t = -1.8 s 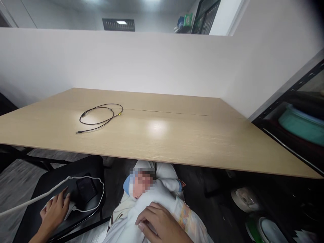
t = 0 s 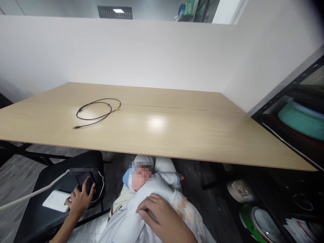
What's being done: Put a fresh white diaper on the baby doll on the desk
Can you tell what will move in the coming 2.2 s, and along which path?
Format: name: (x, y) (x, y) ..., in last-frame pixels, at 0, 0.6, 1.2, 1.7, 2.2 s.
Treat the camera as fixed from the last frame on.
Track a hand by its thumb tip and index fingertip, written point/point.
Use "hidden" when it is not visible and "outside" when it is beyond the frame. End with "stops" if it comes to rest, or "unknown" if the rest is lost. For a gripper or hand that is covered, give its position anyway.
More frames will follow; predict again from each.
white diaper: (186, 211) (186, 211) (186, 211) (186, 211) (185, 223)
left hand: (94, 187)/(90, 179) (93, 183)/(86, 177) (101, 218)/(105, 210) (106, 209)/(109, 210) (176, 229)/(181, 216)
right hand: (141, 212)/(137, 214) (141, 212)/(137, 215) (141, 212)/(137, 215) (146, 211)/(142, 216) (190, 205)/(184, 200)

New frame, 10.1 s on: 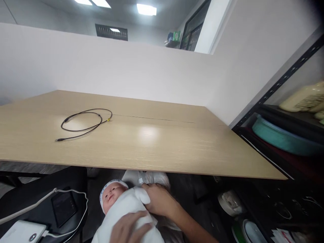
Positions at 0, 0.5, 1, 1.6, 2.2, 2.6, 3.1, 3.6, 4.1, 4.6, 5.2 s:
baby doll in white outfit: (129, 219) (123, 219) (138, 202) (157, 154) (156, 136) (154, 127) (153, 123) (153, 123) (153, 120) stops
right hand: (144, 203)/(142, 195) (139, 200)/(136, 199) (173, 183)/(165, 168) (176, 140)/(179, 141) (170, 128)/(171, 127) (166, 119)/(168, 119) (168, 119)/(167, 116) (173, 122)/(173, 118) (172, 118)/(173, 114) (173, 119)/(174, 114) (175, 121)/(173, 115)

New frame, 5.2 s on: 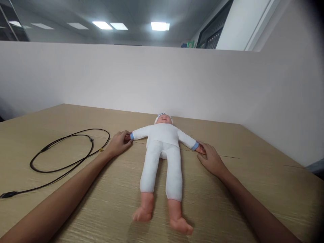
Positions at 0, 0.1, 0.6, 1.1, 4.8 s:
left hand: (131, 141)/(132, 135) (130, 141)/(131, 134) (128, 138)/(126, 137) (128, 139)/(126, 138) (115, 233)/(106, 240)
right hand: (199, 153)/(196, 142) (202, 154)/(198, 142) (203, 152)/(203, 148) (204, 151)/(203, 149) outside

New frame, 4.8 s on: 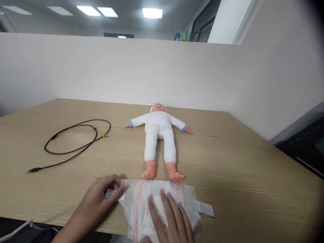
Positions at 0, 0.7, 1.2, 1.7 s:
white diaper: (161, 211) (159, 213) (160, 208) (155, 193)
left hand: (126, 185)/(120, 192) (144, 168)/(174, 162) (167, 166)/(173, 164) (172, 156)/(180, 153)
right hand: (139, 236)/(148, 199) (146, 228)/(146, 201) (144, 225)/(147, 197) (153, 197)/(146, 186)

